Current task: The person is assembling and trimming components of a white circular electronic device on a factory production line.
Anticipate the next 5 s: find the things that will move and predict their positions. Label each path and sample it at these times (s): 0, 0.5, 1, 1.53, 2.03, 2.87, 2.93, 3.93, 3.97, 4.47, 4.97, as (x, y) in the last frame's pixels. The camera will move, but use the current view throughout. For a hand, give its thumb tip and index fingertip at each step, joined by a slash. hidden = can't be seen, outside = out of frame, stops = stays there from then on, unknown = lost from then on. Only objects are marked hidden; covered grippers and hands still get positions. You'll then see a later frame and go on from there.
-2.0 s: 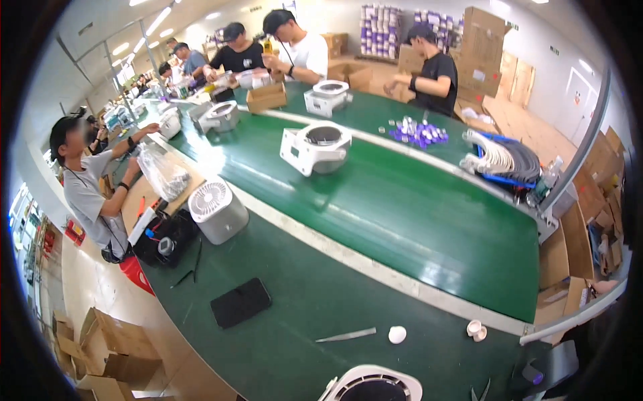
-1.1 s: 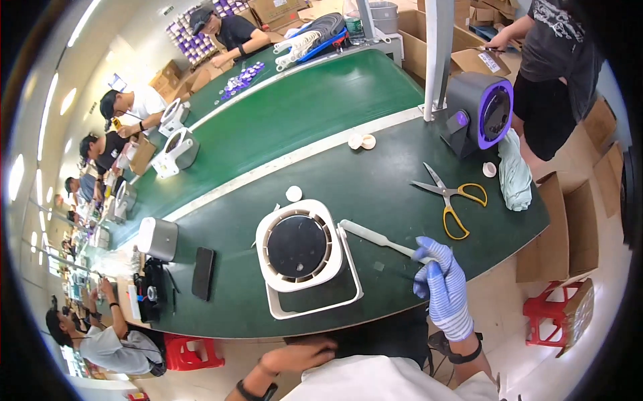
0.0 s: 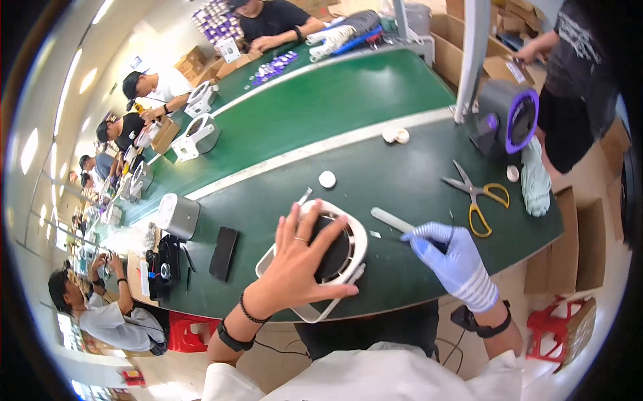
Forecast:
black splayed tweezers: (427, 240) (401, 240) (408, 238) (413, 232) (400, 243) (408, 226) (409, 227) (407, 233) (406, 236) (375, 255) (396, 232)
left hand: (347, 287)/(347, 229) (310, 258)/(308, 194) (359, 285)/(347, 224) (360, 290)/(334, 239) (363, 274)/(350, 225) (369, 265)/(365, 230) (371, 267)/(367, 236) (369, 268)/(363, 235) (369, 269)/(362, 234) (358, 287)/(313, 217) (358, 290)/(312, 219)
right hand: (413, 244)/(407, 242) (412, 248)/(398, 235) (422, 244)/(413, 237) (421, 239)/(417, 231) (409, 240)/(403, 236) (399, 237)/(413, 229) (401, 237)/(414, 229) (405, 237)/(421, 232) (407, 238)/(423, 233) (398, 249)/(405, 244) (393, 237)/(414, 239)

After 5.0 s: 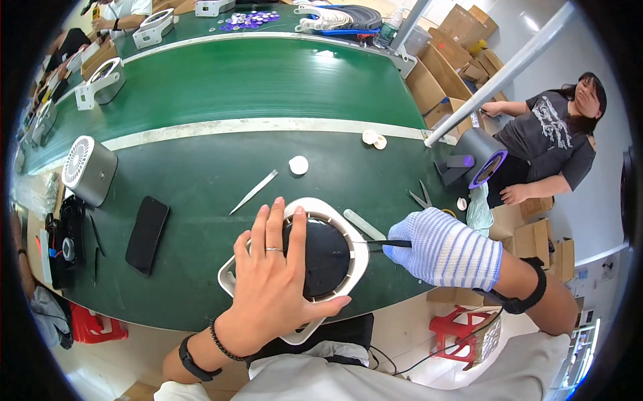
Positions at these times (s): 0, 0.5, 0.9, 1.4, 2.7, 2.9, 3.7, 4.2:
white fan with round black face and stand: (311, 257) (312, 258) (315, 259) (309, 265) (305, 269) (308, 267) (312, 265) (320, 264)
black splayed tweezers: (387, 243) (377, 249) (390, 243) (383, 233) (396, 214) (398, 213) (395, 205) (399, 210)
pale plastic pry tool: (374, 232) (374, 232) (374, 232) (374, 232) (413, 247) (412, 245) (409, 242) (430, 240)
left hand: (339, 299)/(298, 214) (329, 297)/(297, 208) (349, 285)/(363, 220) (378, 250)/(367, 250) (382, 230)/(369, 228) (382, 230)/(370, 228) (383, 220)/(372, 225) (386, 219)/(378, 219)
right hand: (389, 248)/(401, 251) (379, 252)/(379, 259) (378, 250)/(382, 252) (376, 235)/(386, 222) (455, 259)/(456, 247) (448, 253)/(449, 241) (421, 252)/(425, 243) (404, 253)/(410, 246)

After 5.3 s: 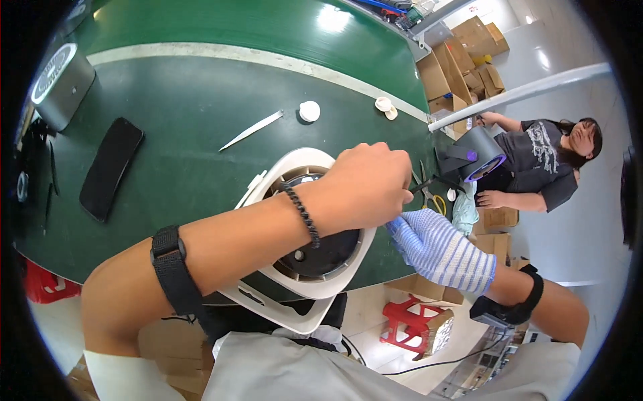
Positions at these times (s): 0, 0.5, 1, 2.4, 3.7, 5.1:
white fan with round black face and stand: (311, 231) (302, 230) (299, 229) (305, 247) (301, 248) (299, 248)
black splayed tweezers: (422, 185) (414, 174) (403, 159) (402, 166) (402, 171) (385, 161)
pale plastic pry tool: hidden hidden (434, 226) (453, 216) (446, 250) (540, 220)
left hand: (401, 194)/(390, 194) (401, 190)/(382, 196) (395, 183)/(373, 194) (388, 190)/(371, 182) (390, 191)/(377, 185) (381, 185)/(359, 185)
right hand: (386, 226)/(395, 240) (378, 227)/(377, 227) (397, 236)/(398, 224) (409, 236)/(425, 234) (380, 231)/(387, 258) (398, 213)/(409, 217)

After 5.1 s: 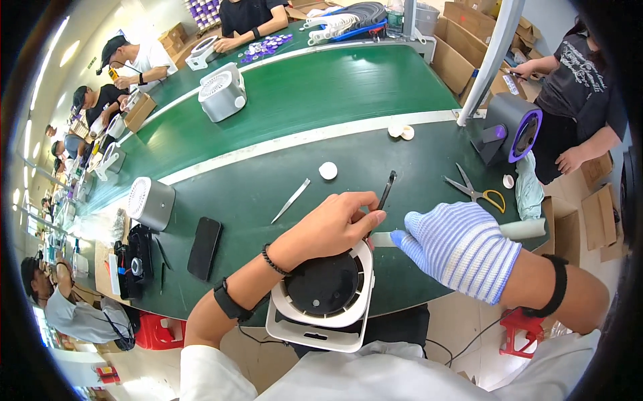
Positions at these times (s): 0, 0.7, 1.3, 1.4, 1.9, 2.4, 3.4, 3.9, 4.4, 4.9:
white fan with round black face and stand: (323, 283) (328, 282) (329, 284) (330, 284) (323, 282) (315, 283) (302, 284) (301, 283) (298, 285) (299, 288)
black splayed tweezers: (386, 193) (390, 189) (397, 194) (399, 196) (396, 197) (378, 190) (311, 178) (323, 181) stops
pale plastic pry tool: (442, 236) (457, 183) (481, 233) (480, 231) (413, 251) (424, 246) (435, 269) stops
silver metal tweezers: (291, 199) (291, 199) (291, 199) (291, 199) (291, 199) (291, 199) (333, 215) (364, 226) (333, 230) hidden
left hand: (384, 217)/(371, 222) (385, 217)/(382, 216) (391, 217)/(382, 218) (392, 219)/(385, 222) (388, 219)/(375, 224) (372, 219)/(359, 223) (322, 206)/(312, 212) (327, 202)/(323, 210) (331, 204)/(323, 216) (331, 205)/(324, 211)
right hand: (401, 239)/(424, 237) (405, 242)/(409, 237) (411, 255)/(419, 248) (409, 256)/(418, 249) (387, 258)/(392, 254) (377, 253)/(390, 254) (315, 205)/(305, 198) (384, 222)/(398, 216) (345, 224)/(369, 220) (341, 231)/(346, 226)

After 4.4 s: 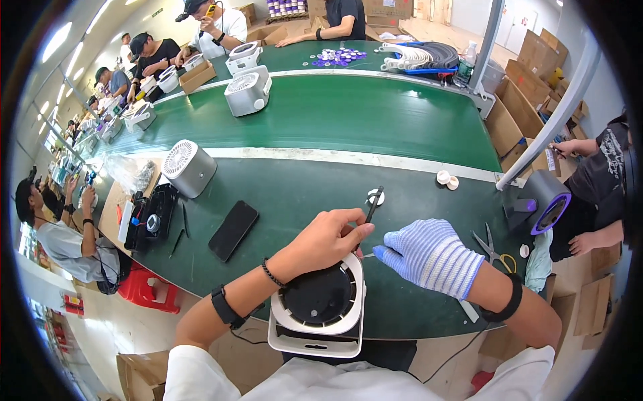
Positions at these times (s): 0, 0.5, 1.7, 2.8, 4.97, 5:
white fan with round black face and stand: (318, 295) (318, 297) (335, 297) (312, 309) (331, 304) (328, 302)
black splayed tweezers: (373, 207) (377, 208) (388, 205) hidden (335, 210) (335, 210)
left hand: (373, 230)/(361, 238) (373, 231)/(364, 234) (382, 228)/(378, 233) (345, 253)/(351, 238) (347, 331)/(324, 263) (345, 331)/(323, 261)
right hand: (381, 251)/(401, 254) (373, 257)/(378, 254) (393, 248)/(398, 248) (354, 257)/(364, 254) (399, 237)/(380, 271) (397, 238)/(379, 272)

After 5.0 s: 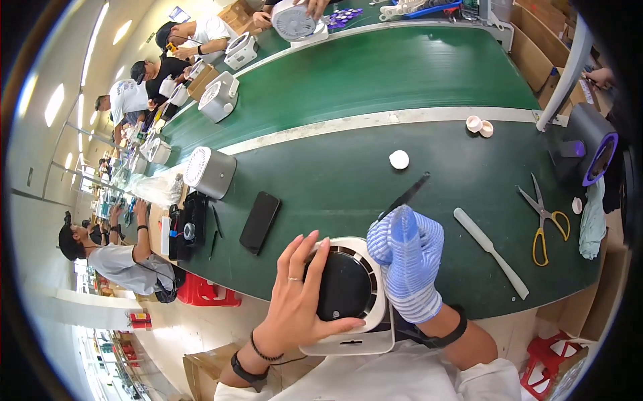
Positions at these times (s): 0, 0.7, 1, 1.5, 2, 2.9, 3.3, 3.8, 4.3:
left hand: (364, 320)/(328, 242) (360, 329)/(336, 237) (378, 311)/(358, 239) (354, 252)/(353, 230) (358, 242)/(367, 229) (348, 239)/(355, 237) stops
right hand: (400, 206)/(386, 251) (384, 214)/(371, 255) (367, 218)/(362, 250) (374, 193)/(371, 239) (429, 196)/(410, 242) (464, 207)/(431, 254) (464, 212)/(431, 261) (479, 228)/(438, 267) (496, 263)/(505, 237)

